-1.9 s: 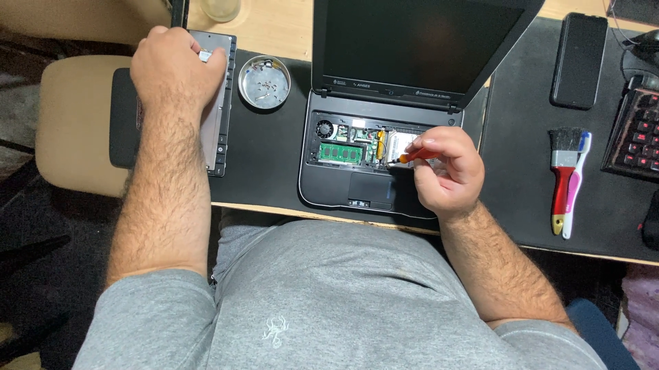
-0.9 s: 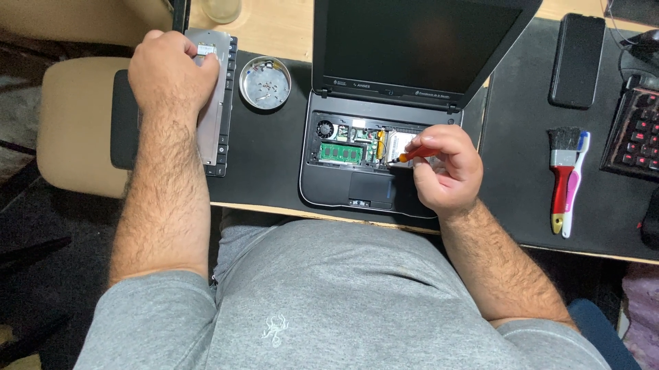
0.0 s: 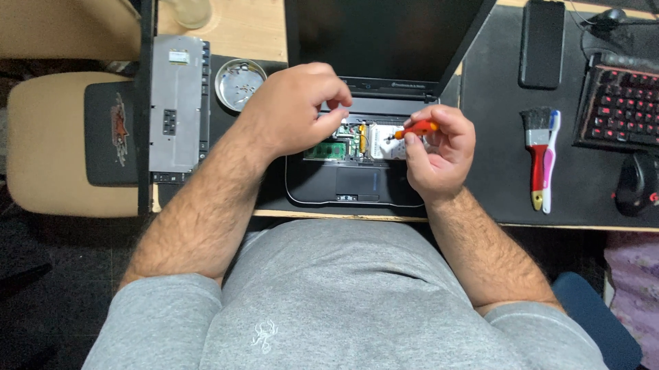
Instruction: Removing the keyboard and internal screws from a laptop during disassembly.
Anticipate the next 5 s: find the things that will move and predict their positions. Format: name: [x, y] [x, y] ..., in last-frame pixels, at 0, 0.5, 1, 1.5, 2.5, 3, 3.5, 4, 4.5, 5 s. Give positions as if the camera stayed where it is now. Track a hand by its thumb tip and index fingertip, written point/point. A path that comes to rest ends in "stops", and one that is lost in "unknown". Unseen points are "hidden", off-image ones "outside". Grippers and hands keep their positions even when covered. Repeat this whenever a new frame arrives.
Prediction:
orange and red screwdriver: [415, 129] [424, 117] [402, 133] [468, 114] [453, 116] [452, 119] [449, 118] stops
left hand: [342, 110]/[344, 109] [348, 127]/[359, 115] [361, 133]/[360, 132] [363, 132]/[361, 129] [360, 135]/[357, 131] [362, 133]/[361, 129] stops
right hand: [412, 137]/[433, 114] [430, 120]/[451, 104] [402, 137]/[421, 119] [478, 111]/[504, 101] [456, 117]/[471, 107] [445, 120]/[469, 107] [465, 120]/[454, 107] [453, 123]/[459, 107] [454, 118]/[465, 115] [453, 120]/[461, 100]

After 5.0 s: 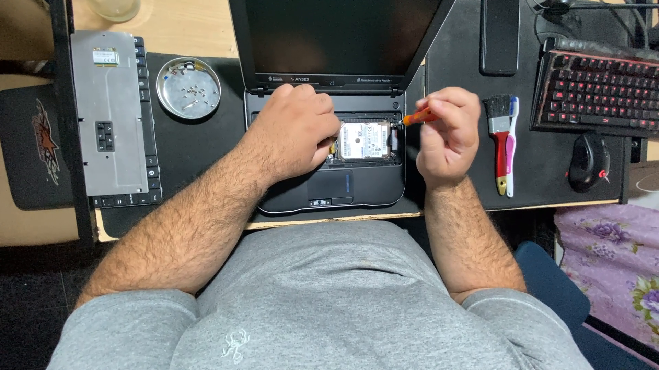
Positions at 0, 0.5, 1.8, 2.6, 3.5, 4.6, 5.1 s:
orange and red screwdriver: [417, 117] [418, 118] [422, 116] [427, 115] [427, 117] [396, 139] [394, 140]
left hand: [332, 138]/[331, 132] [332, 137]/[331, 134] [331, 142]/[329, 133] [331, 143]/[329, 133] [332, 144]/[330, 133] [352, 146]/[344, 144] [348, 142]/[340, 144]
right hand: [423, 121]/[429, 100] [403, 118]/[426, 99] [413, 120]/[434, 93] [410, 114]/[444, 90] [419, 114]/[448, 91] [392, 141]/[418, 122] [389, 142]/[415, 124]

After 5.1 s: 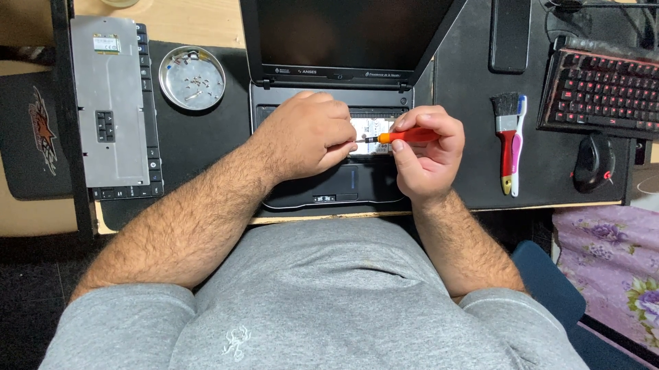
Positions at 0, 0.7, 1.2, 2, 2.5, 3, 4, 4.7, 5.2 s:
orange and red screwdriver: [402, 137] [412, 133] [430, 127] [428, 145] stops
tiny screw: [355, 142] [137, 38] hidden hidden hidden hidden hidden hidden hidden
left hand: [354, 137]/[346, 139] [147, 16]/[131, 52] [169, 54]/[178, 64] [276, 84]/[279, 90] [289, 92]/[288, 97] [291, 94]/[292, 100] [295, 95]/[295, 103] [297, 96]/[297, 104] [308, 110]/[303, 112]
right hand: [396, 139]/[424, 120] [411, 132]/[432, 119] [429, 126]/[452, 113] [423, 143]/[441, 122] [422, 141]/[439, 123] [426, 143]/[446, 125] [418, 144]/[433, 130] stops

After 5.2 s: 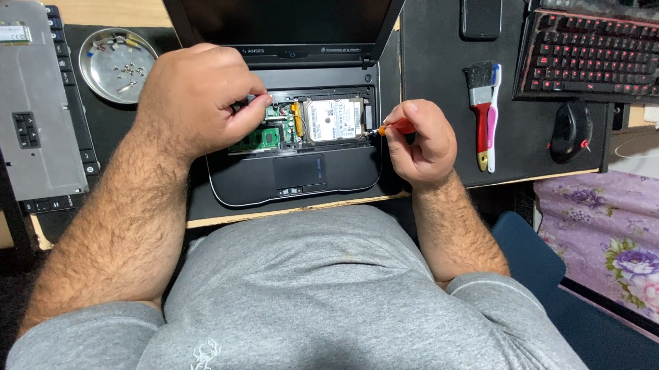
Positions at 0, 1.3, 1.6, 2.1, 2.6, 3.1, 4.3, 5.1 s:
left hand: [263, 96]/[259, 98] [268, 99]/[265, 100] [269, 98]/[264, 101] [270, 97]/[266, 100] [274, 101]/[269, 104] [277, 103]/[272, 103] [292, 105]/[273, 106] [291, 107]/[274, 106]
right hand: [390, 127]/[404, 106] [386, 128]/[399, 114] [383, 130]/[402, 122] [385, 132]/[414, 118] [399, 142]/[408, 120] [392, 131]/[403, 119] [391, 145]/[398, 123] [402, 133]/[400, 113]

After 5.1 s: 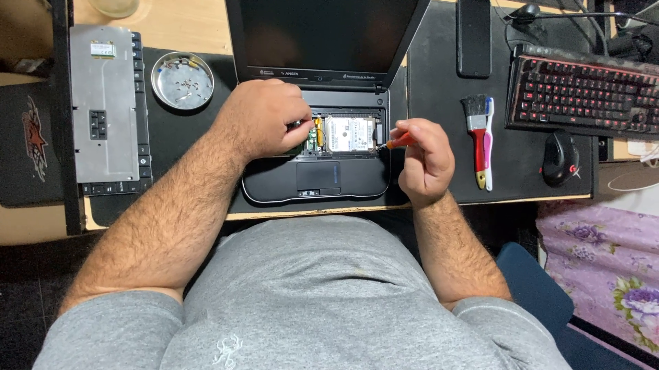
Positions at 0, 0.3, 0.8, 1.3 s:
right hand: [408, 145]/[407, 127] [389, 141]/[406, 127] [390, 141]/[409, 126] [397, 140]/[420, 123]

